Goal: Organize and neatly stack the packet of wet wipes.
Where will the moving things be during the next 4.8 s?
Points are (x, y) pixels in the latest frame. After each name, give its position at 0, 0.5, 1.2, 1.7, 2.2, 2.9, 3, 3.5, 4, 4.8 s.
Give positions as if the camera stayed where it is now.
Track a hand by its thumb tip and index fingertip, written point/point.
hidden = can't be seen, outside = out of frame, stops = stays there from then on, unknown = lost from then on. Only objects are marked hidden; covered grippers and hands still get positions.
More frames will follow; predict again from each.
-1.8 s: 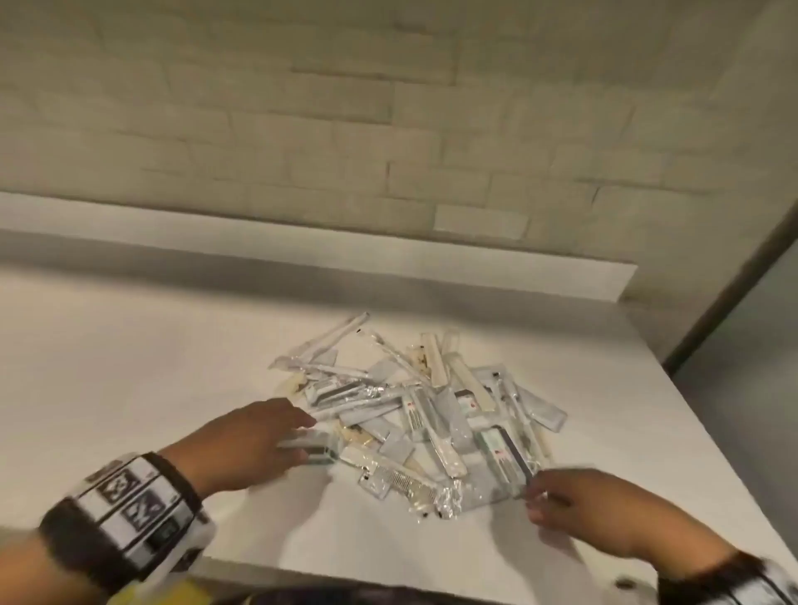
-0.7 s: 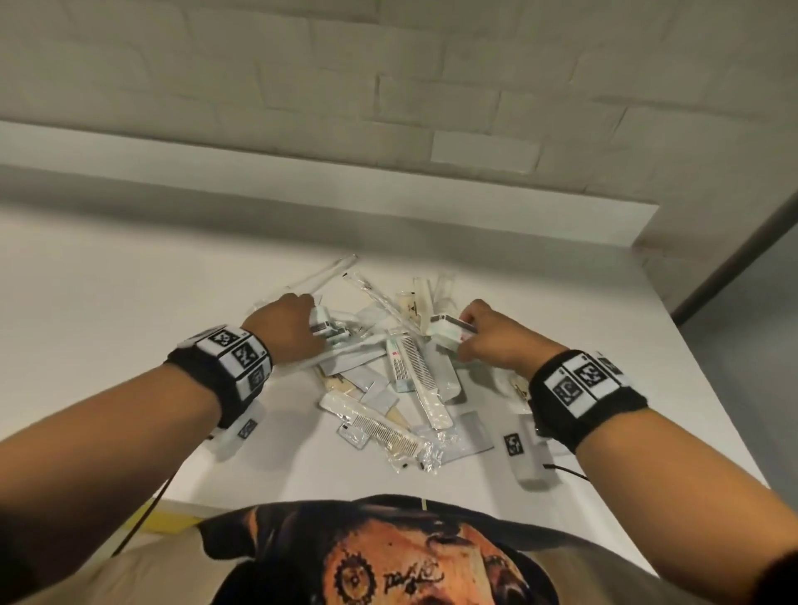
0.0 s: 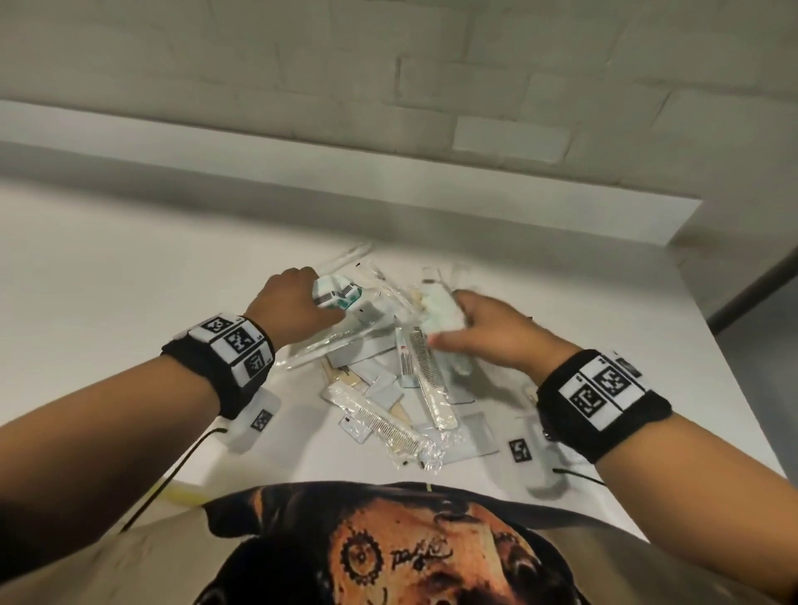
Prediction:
teal mini wet wipes pack: (330, 291) (277, 286) (353, 307) (262, 291) (288, 287) (292, 334) (287, 335) (312, 321) (318, 319) (286, 323)
teal mini wet wipes pack: (345, 298) (291, 295) (367, 318) (267, 308) (291, 302) (275, 295) (272, 298) (272, 313) (265, 341) (269, 345)
teal mini wet wipes pack: (410, 355) (401, 344) (410, 271) (280, 275) (245, 250) (245, 250) (245, 250) (245, 250) (245, 250) (259, 273)
teal mini wet wipes pack: (441, 308) (424, 316) (454, 252) (325, 266) (310, 244) stops
teal mini wet wipes pack: hidden (417, 329) (455, 269) (327, 280) (353, 242) stops
left hand: (342, 310)/(316, 293) (292, 306)/(261, 293) (354, 324)/(347, 304) (253, 318)/(267, 283) (277, 309)/(289, 274) (270, 288)/(282, 288) (267, 289)/(267, 294) (267, 300)/(282, 296) (257, 326)/(254, 319) (269, 323)/(280, 305)
right hand: (425, 342)/(434, 321) (412, 348)/(429, 328) (432, 301)/(449, 262) (322, 293)/(329, 255) (304, 348)/(292, 329) (296, 346)/(293, 316) (282, 343)/(297, 331) (315, 344)/(328, 320) (309, 313)/(341, 298) (313, 301)/(317, 283)

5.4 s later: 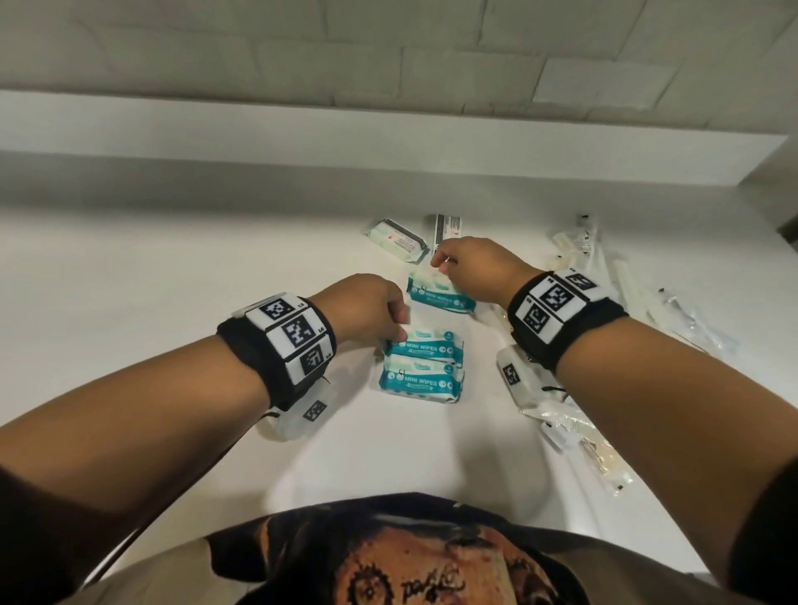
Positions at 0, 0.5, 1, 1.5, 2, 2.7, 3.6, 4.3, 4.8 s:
teal mini wet wipes pack: (440, 294) (429, 313) (420, 298) (423, 312) (430, 319) (437, 321) stops
teal mini wet wipes pack: (398, 241) (398, 241) (398, 241) (398, 241) (398, 241) (455, 294) (443, 293) stops
teal mini wet wipes pack: (448, 230) (448, 230) (448, 230) (448, 230) (448, 230) (448, 230) (441, 234) (450, 261) (458, 238)
left hand: (406, 333)/(405, 324) (405, 336)/(395, 312) (405, 336)/(393, 314) (403, 338)/(407, 288) (407, 335)/(415, 295) (407, 332)/(415, 307) (409, 300)/(426, 296) stops
right hand: (443, 261)/(433, 263) (413, 294)/(425, 276) (432, 310)/(425, 283) (423, 285)/(423, 295) (429, 304)/(431, 304) (444, 263)/(441, 274) (424, 244)/(452, 222) (447, 250)/(449, 245) (455, 258)/(467, 227)

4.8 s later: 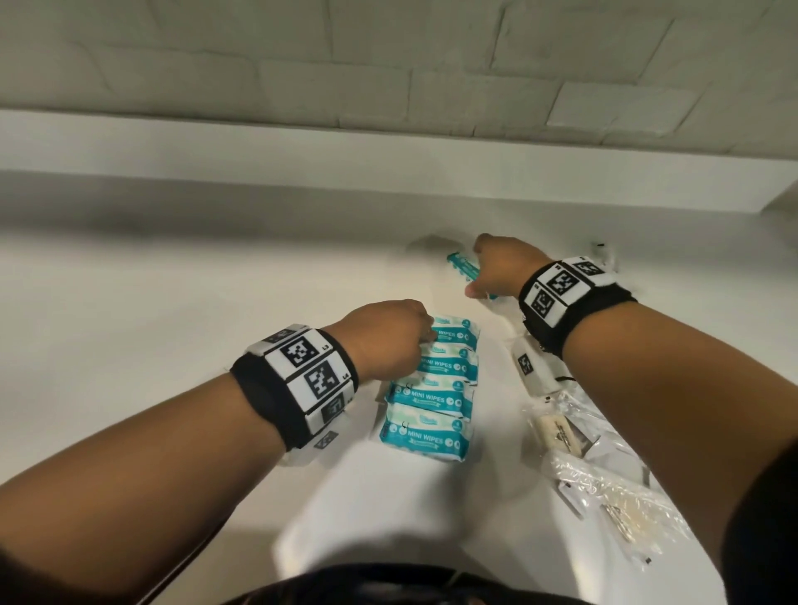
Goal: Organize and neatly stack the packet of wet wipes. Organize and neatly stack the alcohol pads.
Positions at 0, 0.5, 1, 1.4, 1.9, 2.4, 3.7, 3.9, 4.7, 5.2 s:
teal mini wet wipes pack: (431, 397) (431, 397) (450, 383) (431, 287) (420, 244) (401, 242) stops
teal mini wet wipes pack: (425, 434) (425, 434) (445, 419) (427, 312) (416, 266) (404, 268) stops
teal mini wet wipes pack: (445, 363) (445, 363) (456, 350) (434, 266) (421, 226) (400, 218) (402, 218) (402, 220) stops
teal mini wet wipes pack: (451, 332) (451, 332) (430, 321) (403, 240) (394, 202) (399, 199) (401, 200) (401, 201) (403, 208) (403, 208)
teal mini wet wipes pack: (468, 269) (446, 305) (430, 295) (404, 220) (401, 180) (399, 180) (401, 182) (401, 184) (402, 192) (402, 192)
left hand: (416, 345)/(429, 338) (450, 384)/(448, 332) (441, 436)/(455, 330) (417, 331)/(429, 250) (421, 283)/(423, 213) (363, 141)/(406, 178) (356, 179)/(415, 205) (357, 179)/(411, 207) (365, 157)/(396, 186) (484, 274)/(480, 272)
right hand: (464, 291)/(477, 257) (461, 293)/(445, 272) (443, 313)/(432, 286) (428, 243)/(416, 236) (433, 208)/(416, 198) (435, 166)/(431, 188) (414, 278)/(415, 233) (408, 279)/(411, 231) (406, 287)/(406, 214) (626, 346)/(615, 317)

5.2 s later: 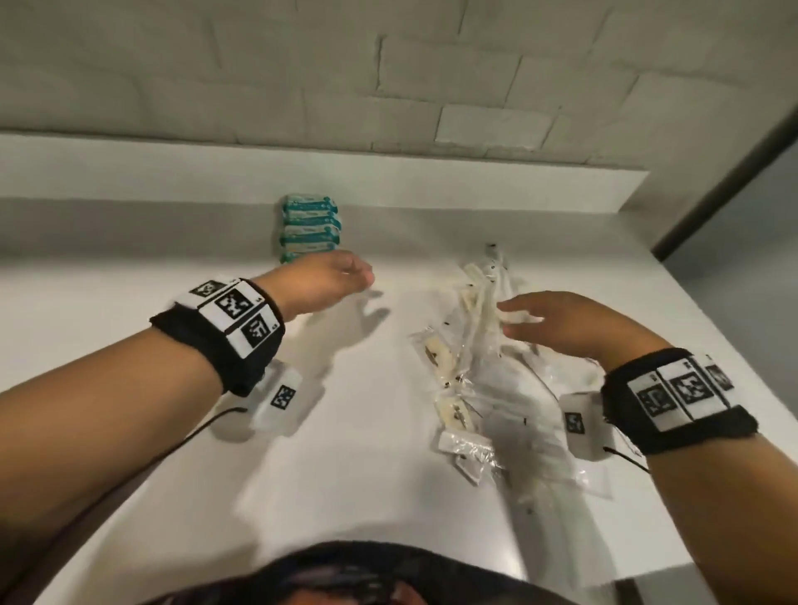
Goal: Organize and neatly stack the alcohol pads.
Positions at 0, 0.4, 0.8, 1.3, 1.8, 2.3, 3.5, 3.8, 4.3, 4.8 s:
bunch of white alcohol pad sachets: hidden hidden hidden (505, 366) (568, 321) (662, 328) (672, 412) (663, 417) (653, 421) (648, 415)
left hand: (375, 275)/(375, 274) (448, 377)/(446, 369) (446, 382)/(435, 368) (484, 395)/(473, 391) (496, 400)/(484, 386) (565, 437)/(556, 423) (571, 388)/(562, 353) (586, 383)/(581, 361) (625, 351)/(607, 321) (595, 369)/(571, 347)
right hand: (499, 328)/(493, 305) (570, 412)/(546, 367) (515, 398)/(492, 393) (509, 383)/(495, 348) (565, 302)/(556, 306) (673, 304)/(657, 303) (699, 448)/(675, 396) (690, 448)/(655, 400) (681, 437)/(632, 395) (686, 429)/(659, 400)

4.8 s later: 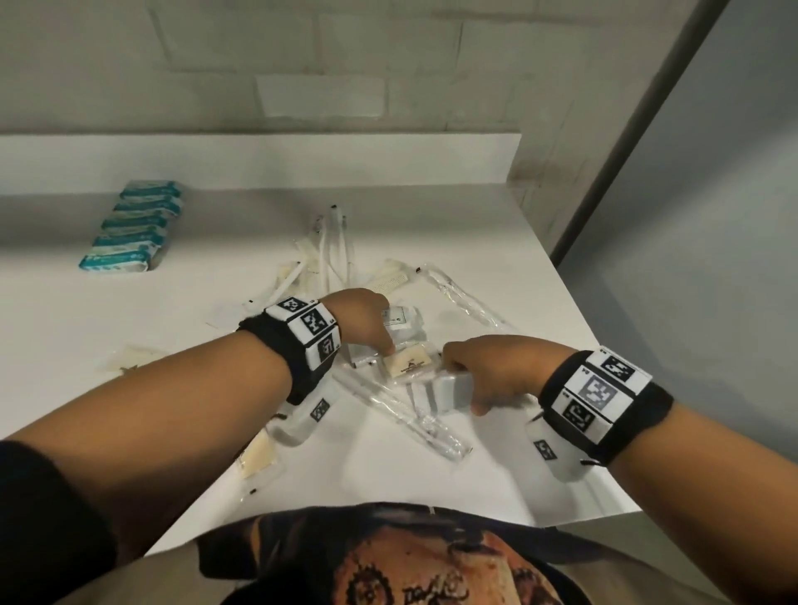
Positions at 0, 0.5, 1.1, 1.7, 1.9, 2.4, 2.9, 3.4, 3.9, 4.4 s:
bunch of white alcohol pad sachets: (443, 392) (372, 227) (235, 232) (139, 210) (113, 204) (140, 220) (135, 198) (179, 187) (187, 202) (272, 231)
left hand: (395, 344)/(381, 322) (365, 219)/(378, 220) (248, 228)/(270, 228) (171, 239)/(174, 232) (149, 236)/(159, 227) (125, 195)/(178, 211) (128, 188)/(112, 166) (189, 214)/(205, 214) (171, 189)/(219, 222) (151, 195)/(143, 174)
right hand: (480, 406)/(457, 376) (358, 239)/(360, 225) (220, 248)/(252, 194) (255, 218)/(214, 119) (217, 162)/(268, 121) (161, 221)/(157, 182) (256, 234)/(258, 210) (186, 150)/(210, 132) (179, 188)/(179, 168) (265, 213)/(256, 199)

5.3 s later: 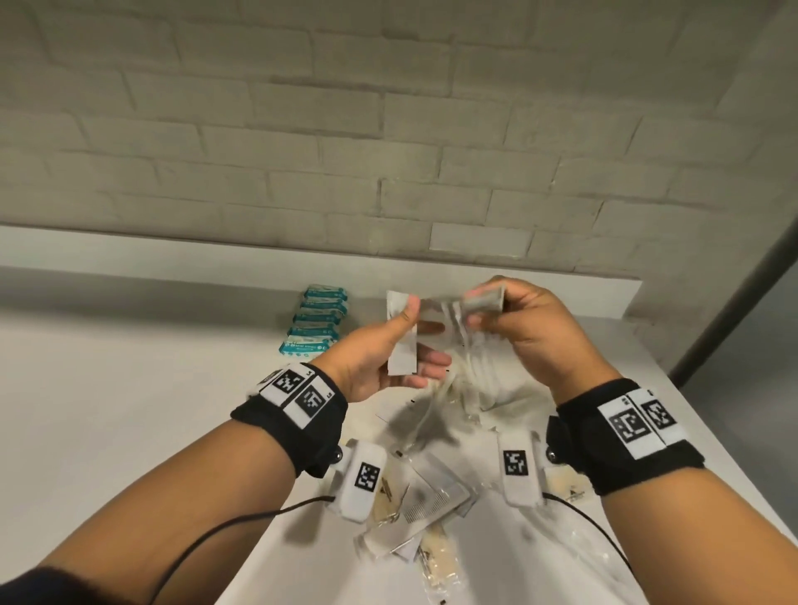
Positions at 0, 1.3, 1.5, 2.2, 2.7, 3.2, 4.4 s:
bunch of white alcohol pad sachets: (474, 312) (493, 357) (504, 351) (451, 351) (451, 332) (422, 333) (411, 329)
left hand: (427, 302)/(446, 329) (425, 344)/(418, 332) (418, 350)/(415, 338) (431, 341)/(434, 319) (418, 303)/(418, 302) (435, 316)/(450, 313) (422, 315)/(436, 319)
right hand: (466, 324)/(459, 298) (487, 342)/(482, 333) (498, 336)/(492, 322) (450, 333)/(441, 321) (446, 310)/(456, 298) (424, 327)/(431, 323) (394, 378)/(417, 252)

